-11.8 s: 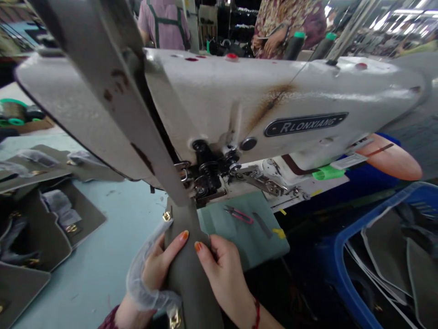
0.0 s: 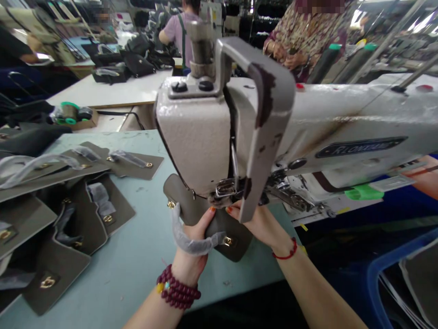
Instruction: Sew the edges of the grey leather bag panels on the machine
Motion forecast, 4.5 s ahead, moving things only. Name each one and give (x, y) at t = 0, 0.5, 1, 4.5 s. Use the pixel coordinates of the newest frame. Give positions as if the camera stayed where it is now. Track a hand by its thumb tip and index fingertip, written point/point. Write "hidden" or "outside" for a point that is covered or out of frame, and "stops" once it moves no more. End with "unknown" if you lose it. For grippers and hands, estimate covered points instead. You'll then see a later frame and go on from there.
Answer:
grey leather bag panel with plastic-wrapped handle: (204, 219) (204, 222) (203, 219) (185, 217)
right hand: (228, 209)/(229, 220) (222, 210)/(219, 215) (217, 212)/(213, 221) (218, 212)/(219, 229)

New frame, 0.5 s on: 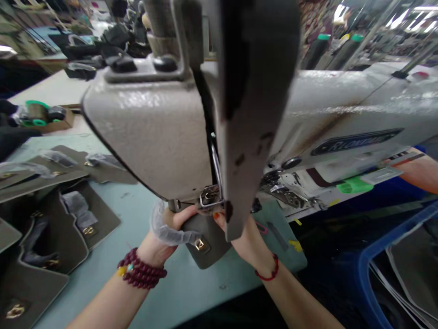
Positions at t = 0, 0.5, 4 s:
grey leather bag panel with plastic-wrapped handle: (195, 227) (194, 225) (174, 224)
right hand: (215, 213)/(211, 219) (209, 216)/(206, 225) (210, 215)/(212, 233)

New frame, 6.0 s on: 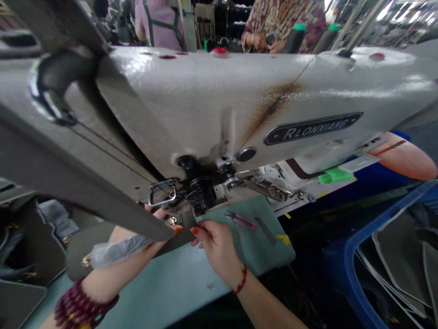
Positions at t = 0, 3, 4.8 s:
grey leather bag panel with plastic-wrapped handle: (127, 239) (133, 233) (142, 262)
right hand: (192, 226)/(189, 237) (189, 209)/(190, 227) (174, 213)/(170, 228)

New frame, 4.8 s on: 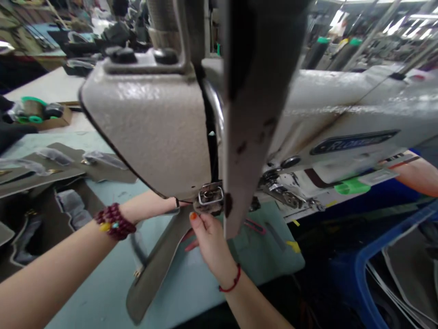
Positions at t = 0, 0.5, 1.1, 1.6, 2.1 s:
grey leather bag panel with plastic-wrapped handle: (163, 258) (163, 264) (183, 283) (198, 279) (212, 270)
right hand: (193, 212)/(186, 226) (192, 214)/(189, 231) (199, 214)/(202, 232) (203, 214)/(212, 231) (207, 220)/(224, 235)

